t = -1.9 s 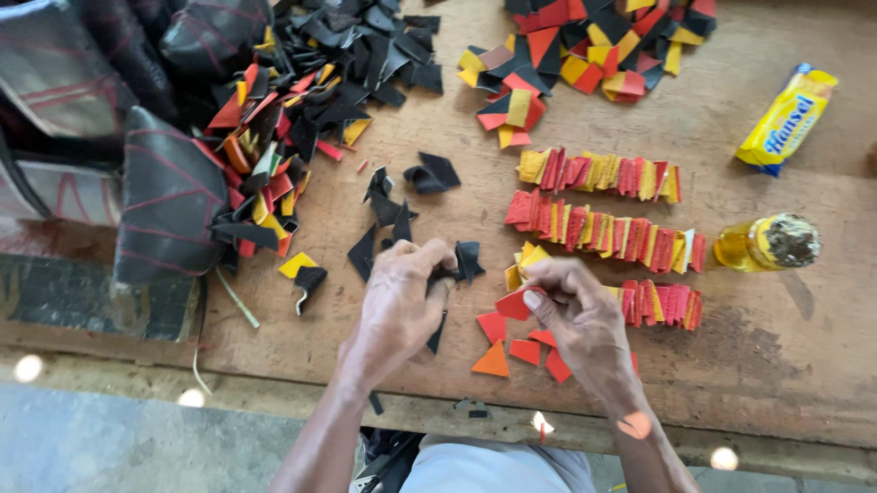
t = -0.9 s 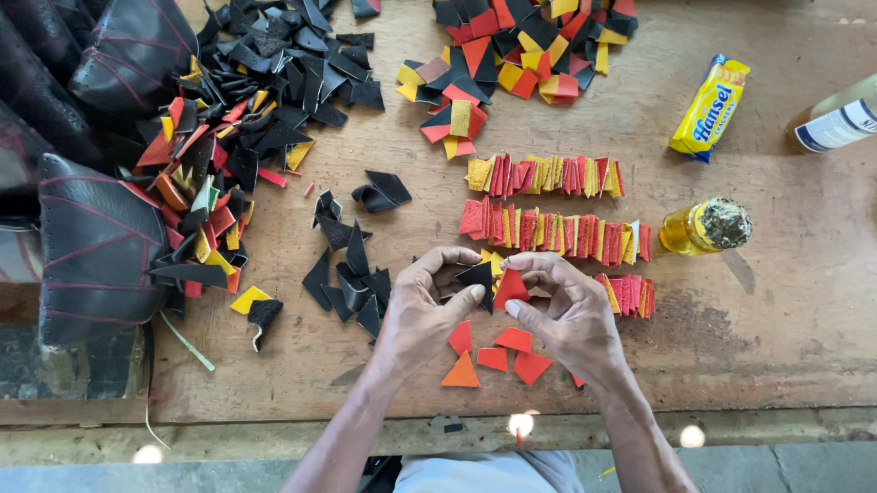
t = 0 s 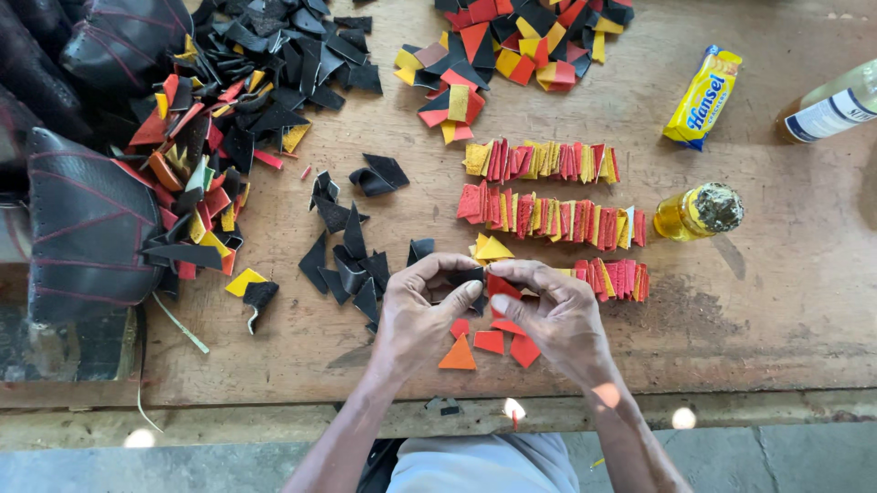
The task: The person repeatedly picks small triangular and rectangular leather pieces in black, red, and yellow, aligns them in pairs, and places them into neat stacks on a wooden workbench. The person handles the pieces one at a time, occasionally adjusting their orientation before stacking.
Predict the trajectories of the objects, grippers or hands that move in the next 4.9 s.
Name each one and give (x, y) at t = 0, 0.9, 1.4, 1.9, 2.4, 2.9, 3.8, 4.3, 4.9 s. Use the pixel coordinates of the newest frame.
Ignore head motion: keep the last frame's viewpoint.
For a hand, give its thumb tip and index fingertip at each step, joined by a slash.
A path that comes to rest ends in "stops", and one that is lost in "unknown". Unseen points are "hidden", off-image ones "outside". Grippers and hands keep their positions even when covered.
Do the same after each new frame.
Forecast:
red leather triangle: (502, 289) (519, 301) (520, 303) (520, 303) (521, 302) (534, 280) (533, 287) (514, 274) (528, 287)
black leather triangle: (470, 283) (494, 289) (496, 290) (497, 290) (501, 290) (514, 267) (513, 271) (495, 277) (504, 281)
left hand: (477, 286)/(477, 268) (498, 285)/(496, 261) (502, 287)/(498, 262) (503, 282)/(500, 263) (504, 281)/(503, 263) (519, 260)/(515, 230) (522, 264)/(519, 235) (503, 258)/(495, 231) (507, 282)/(495, 233)
right hand: (497, 303)/(496, 270) (515, 277)/(517, 267) (515, 277)/(520, 271) (514, 274)/(517, 268) (515, 272)/(519, 268) (533, 250)/(534, 244) (533, 259)/(541, 249) (512, 286)/(523, 254) (529, 280)/(531, 264)

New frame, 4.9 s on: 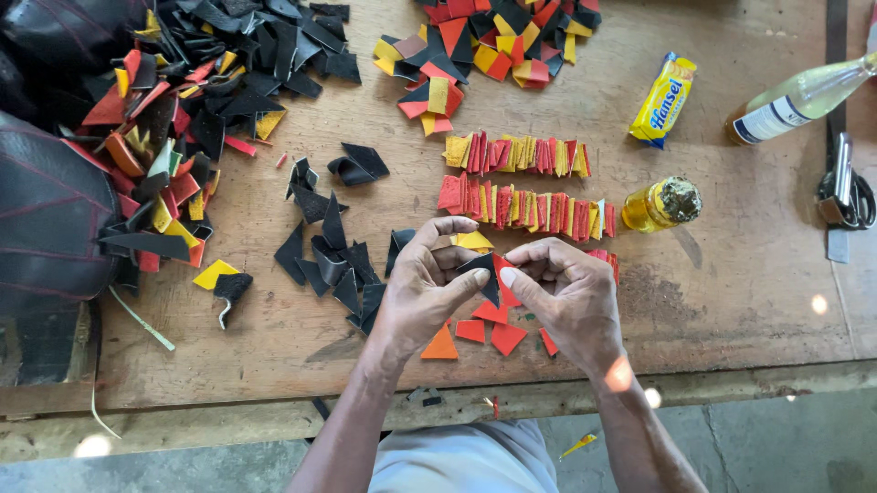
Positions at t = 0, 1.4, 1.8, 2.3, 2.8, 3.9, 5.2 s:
red leather triangle: (506, 279) (495, 248) (494, 247) (495, 243) (477, 251) (477, 255) (483, 191)
black leather triangle: (482, 274) (467, 242) (467, 240) (470, 234) (453, 242) (460, 251) (463, 194)
left hand: (485, 274)/(473, 227) (473, 266)/(456, 221) (476, 272)/(454, 211) (472, 252)/(473, 234) (464, 251)/(466, 243) (459, 235)/(461, 235) (429, 215)/(425, 199)
right hand: (506, 273)/(508, 257) (495, 266)/(502, 238) (493, 271)/(503, 239) (490, 259)/(489, 259) (478, 256)/(477, 248) (470, 248)/(473, 237) (489, 201)/(485, 178)

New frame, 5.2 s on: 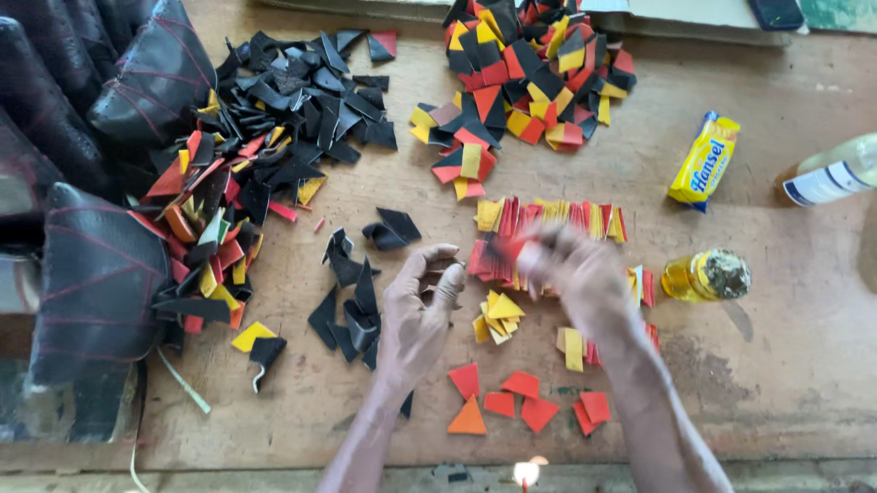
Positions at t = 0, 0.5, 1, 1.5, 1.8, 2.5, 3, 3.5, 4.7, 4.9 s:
red leather triangle: (514, 252) (467, 142) (477, 139) (489, 136) stops
black leather triangle: (493, 255) (491, 211) (490, 167) (488, 124) stops
small bunch of black leather pieces: (392, 230) (392, 230) (392, 230) (392, 230) (392, 230) (411, 216) (430, 232) (404, 246) (418, 259) (423, 260)
left hand: (459, 269)/(455, 253) (477, 264)/(468, 238) (468, 294)/(454, 261) (400, 260)/(399, 234) (370, 251)/(371, 226) (411, 251)/(378, 204) (410, 258)/(407, 220) (392, 260)/(390, 238) (417, 265)/(412, 249) (420, 264)/(413, 251)
right hand: (520, 256)/(516, 232) (487, 185)/(472, 144) (506, 156)/(507, 143) (468, 228)/(458, 209) (432, 249)/(419, 218) (423, 232)/(417, 221) (430, 244)/(418, 229) (455, 236)/(437, 209) (503, 338)/(508, 303) (510, 337)/(500, 308)

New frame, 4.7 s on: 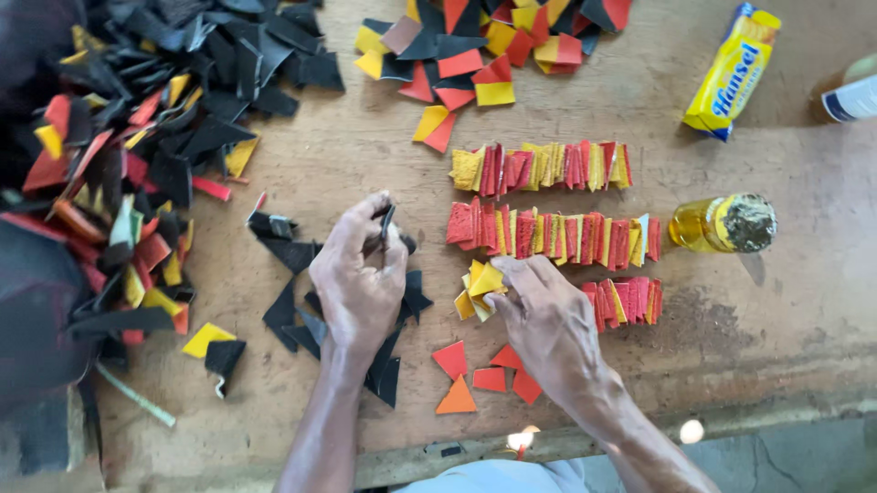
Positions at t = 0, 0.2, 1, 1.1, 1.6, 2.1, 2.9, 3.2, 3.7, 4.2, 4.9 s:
yellow leather triangle: (486, 281) (480, 278) (485, 285) (493, 285) (532, 310) (521, 306) (533, 317) (545, 310) (583, 288) (558, 298) (513, 285)
red four-sided leather piece: (528, 386) (528, 386) (528, 386) (528, 386) (528, 386) (528, 386) (528, 386) (528, 386) (524, 367) (522, 352) (479, 292)
left hand: (390, 227)/(382, 210) (394, 226)/(384, 211) (407, 220)/(404, 196) (451, 248)/(450, 218) (485, 292)/(495, 239) (458, 274)/(469, 243) (448, 330)/(463, 297) (427, 335)/(439, 311) (520, 394)/(537, 363) (519, 352)/(532, 327) (489, 296)/(488, 265)
right hand: (492, 297)/(496, 260) (499, 296)/(487, 267) (513, 291)/(496, 274) (510, 281)/(497, 274) (542, 311)/(543, 291) (537, 305)/(539, 273) (549, 315)/(548, 281) (562, 310)/(562, 279) (595, 291)/(608, 255) (571, 297)/(578, 263) (523, 293)/(529, 261)

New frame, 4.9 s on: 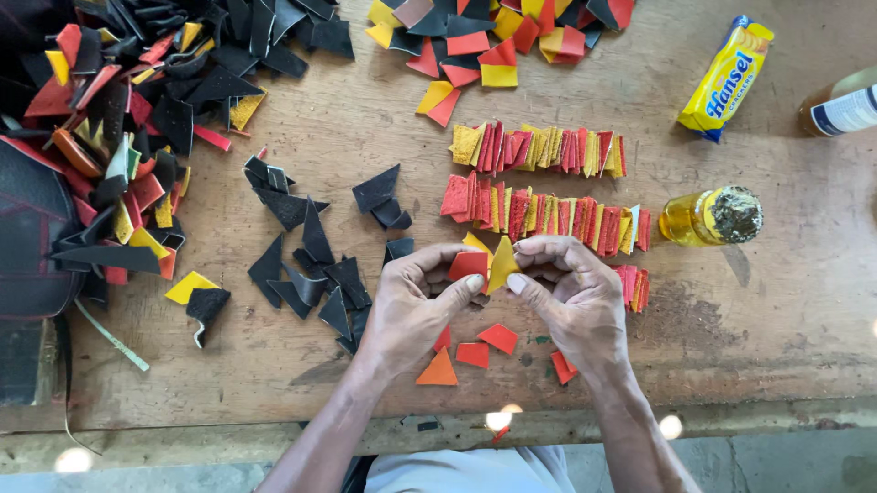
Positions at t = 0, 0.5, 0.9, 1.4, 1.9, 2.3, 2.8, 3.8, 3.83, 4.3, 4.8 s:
yellow leather triangle: (503, 263) (530, 270) (502, 271) (501, 270) (499, 277) (500, 277) (498, 285) (506, 275) (506, 275) (520, 268) (534, 286)
red four-sided leather piece: (469, 267) (460, 268) (468, 273) (470, 276) (469, 282) (471, 284) (471, 287) (475, 280) (474, 280) (474, 277) (473, 293)
left hand: (479, 282)/(481, 253) (469, 279)/(470, 248) (471, 281)/(475, 249) (473, 284)/(476, 254) (476, 281)/(480, 260) (479, 279)/(484, 264) (482, 280)/(487, 267) (484, 282)/(489, 258) (484, 283)/(489, 257) (469, 278)/(478, 250) (469, 304)/(474, 269)
right hand: (513, 283)/(521, 251) (535, 271)/(533, 248) (505, 282)/(513, 250) (505, 280)/(512, 250) (500, 286)/(505, 259) (500, 280)/(508, 261) (497, 285)/(505, 268) (505, 294)/(508, 249) (506, 293)/(508, 250) (522, 283)/(522, 254) (540, 296)/(534, 261)

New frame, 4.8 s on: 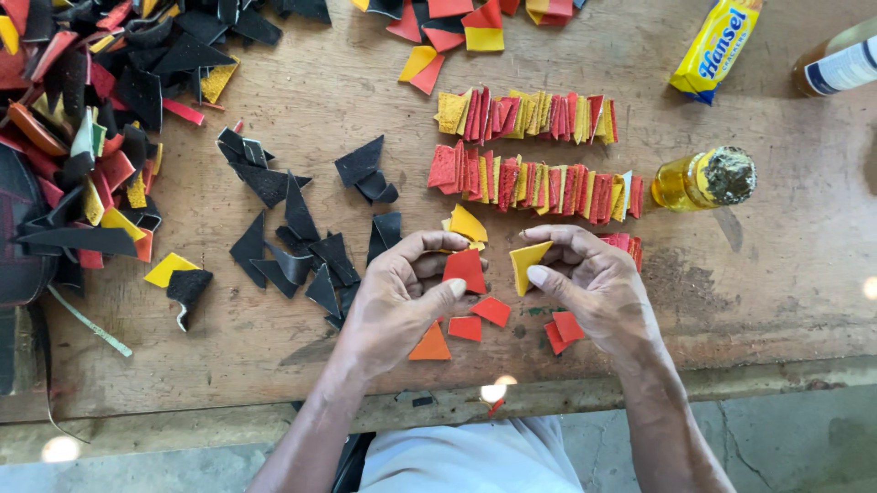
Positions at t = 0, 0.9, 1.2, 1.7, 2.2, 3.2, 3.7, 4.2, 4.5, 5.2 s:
yellow leather triangle: (526, 262) (509, 252) (503, 245) (527, 246) (548, 262) (501, 255) (444, 261) (435, 273) stops
red four-sided leather piece: (465, 270) (456, 262) (443, 253) (429, 280) (514, 314) (497, 286) hidden hidden hidden hidden
black leather piece: (322, 290) (322, 290) (322, 290) (322, 290) (322, 290) (322, 290) (372, 282) (401, 280) (402, 277) (411, 288)
left hand: (460, 281)/(465, 246) (452, 266)/(455, 229) (438, 253)/(427, 233) (432, 298)/(438, 270) (501, 313)/(516, 282) (352, 304)/(326, 279) (395, 285)/(392, 263) (415, 277)/(414, 250) (416, 272)/(418, 250) (422, 268)/(427, 257)
right hand: (532, 271)/(526, 236) (522, 261)/(525, 233) (516, 259)/(521, 229) (535, 264)/(543, 226) (560, 279)/(565, 243) (514, 276)/(511, 251) (458, 285)/(452, 251) (449, 284)/(443, 260) (445, 279)/(440, 256) (445, 278)/(442, 255)

